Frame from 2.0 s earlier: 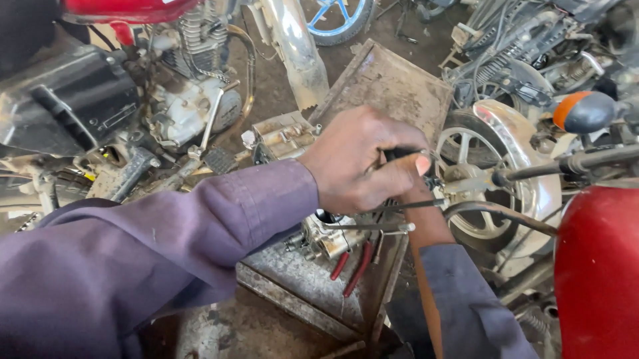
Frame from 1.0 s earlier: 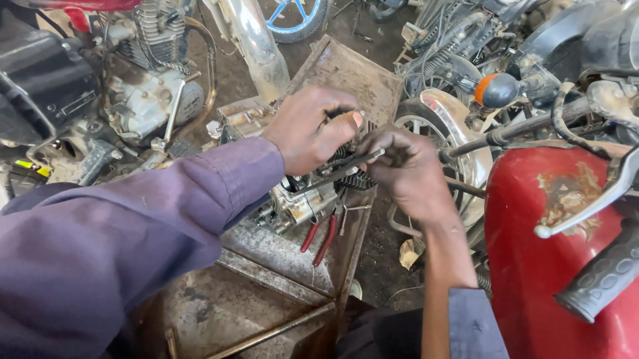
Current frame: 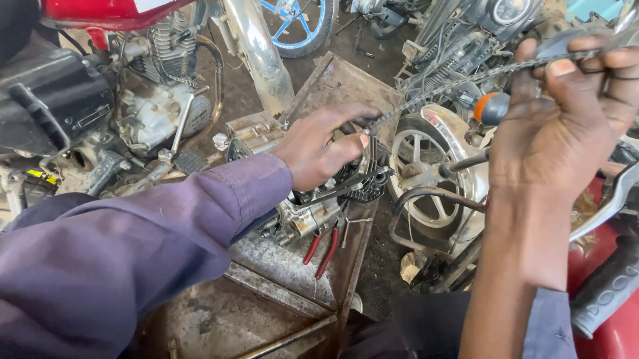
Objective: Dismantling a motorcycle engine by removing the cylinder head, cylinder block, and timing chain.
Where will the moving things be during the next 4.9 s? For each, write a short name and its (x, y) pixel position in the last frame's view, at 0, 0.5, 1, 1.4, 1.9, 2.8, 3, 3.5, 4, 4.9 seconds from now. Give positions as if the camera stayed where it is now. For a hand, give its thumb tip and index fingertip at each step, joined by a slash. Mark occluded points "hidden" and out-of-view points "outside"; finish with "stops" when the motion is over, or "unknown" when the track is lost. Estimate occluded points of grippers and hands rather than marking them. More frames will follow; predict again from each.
timing chain: (469, 80) (443, 87) (409, 111) hidden hidden hidden hidden hidden hidden hidden
left hand: (364, 137)/(377, 111) (358, 145)/(381, 100) (356, 140)/(383, 129) (363, 138)/(377, 133) (363, 134)/(364, 145) (361, 131)/(346, 152) (350, 149)/(349, 133) (318, 173)/(308, 177) (296, 186)/(316, 163) (287, 183)/(315, 165)
right hand: (546, 66)/(601, 65) (502, 75)/(544, 72) (431, 99)/(454, 101) (369, 138)/(376, 126) (360, 155)/(360, 148) (348, 127)/(347, 101) (348, 126)/(342, 100) (366, 180)/(352, 143) (301, 218)/(306, 197) (294, 193)/(312, 180)

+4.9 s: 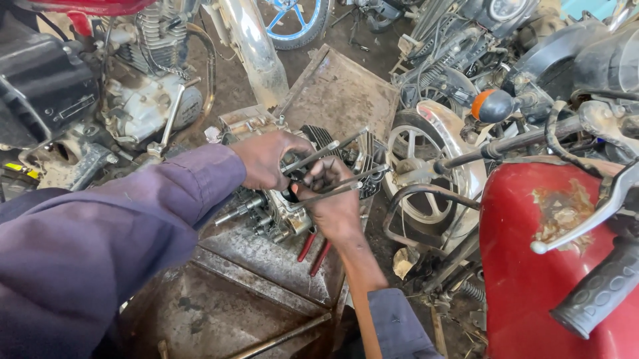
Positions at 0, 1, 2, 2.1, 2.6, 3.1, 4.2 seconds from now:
right hand: (289, 188)/(308, 176) (293, 175)/(315, 170) (294, 176)/(313, 168) (292, 177)/(309, 170) (295, 177)/(302, 162) (296, 175)/(295, 163) (288, 186)/(287, 187)

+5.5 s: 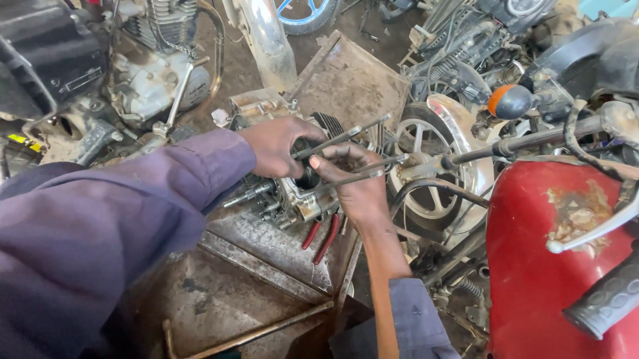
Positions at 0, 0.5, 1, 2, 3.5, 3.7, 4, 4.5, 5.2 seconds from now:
right hand: (302, 162)/(317, 157) (306, 176)/(320, 173) (298, 177)/(306, 169) (313, 179)/(329, 178) (305, 173)/(316, 175) (301, 170)/(313, 170) (303, 169)/(314, 171) (306, 178)/(320, 177) (306, 182)/(320, 180)

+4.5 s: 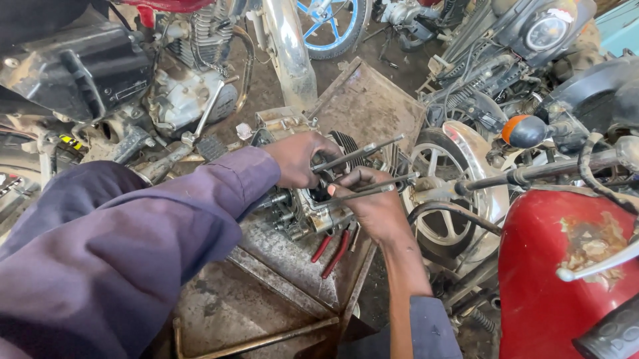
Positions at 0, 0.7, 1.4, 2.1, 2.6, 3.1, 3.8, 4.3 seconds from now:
right hand: (319, 191)/(333, 191) (319, 195)/(332, 194) (320, 170)/(335, 167) (319, 181)/(336, 181) (310, 194)/(325, 189) (314, 186)/(328, 183) stops

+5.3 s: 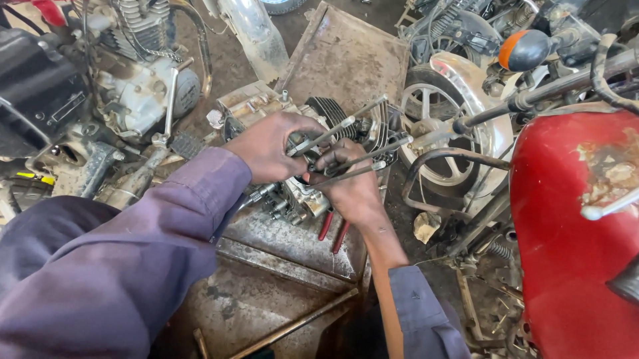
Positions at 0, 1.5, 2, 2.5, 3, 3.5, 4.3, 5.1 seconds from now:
silver engine crankcase with long studs: (278, 155) (285, 149) (296, 148) (301, 142) (305, 141) (298, 145) (299, 144) (295, 146)
left hand: (301, 160)/(329, 135) (308, 166)/(335, 142) (299, 166)/(329, 138) (318, 162)/(331, 135) (303, 162)/(331, 133) (311, 155)/(332, 134) (283, 169)/(331, 134) (303, 176)/(298, 137)
right hand: (303, 183)/(317, 175) (306, 164)/(318, 158) (313, 164)/(324, 163) (316, 167)/(331, 165) (318, 164)/(332, 165) (307, 176)/(327, 172) (314, 170)/(329, 167) (326, 194)/(329, 166)

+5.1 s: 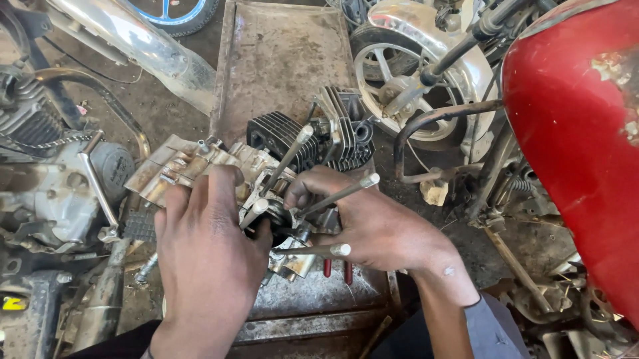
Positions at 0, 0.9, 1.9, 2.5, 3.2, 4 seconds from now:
silver engine crankcase with long studs: (238, 207) (239, 208) (235, 208) (236, 211) (234, 217) (214, 216)
left hand: (267, 231)/(239, 191) (249, 215)/(242, 219) (254, 279)/(284, 217) (329, 294)/(284, 146) (304, 259)/(271, 173) (239, 283)/(213, 215)
right hand: (299, 254)/(288, 217) (318, 223)/(285, 191) (319, 178)/(312, 169) (295, 196)/(294, 182) (312, 171)/(304, 169) (298, 153)/(302, 132)

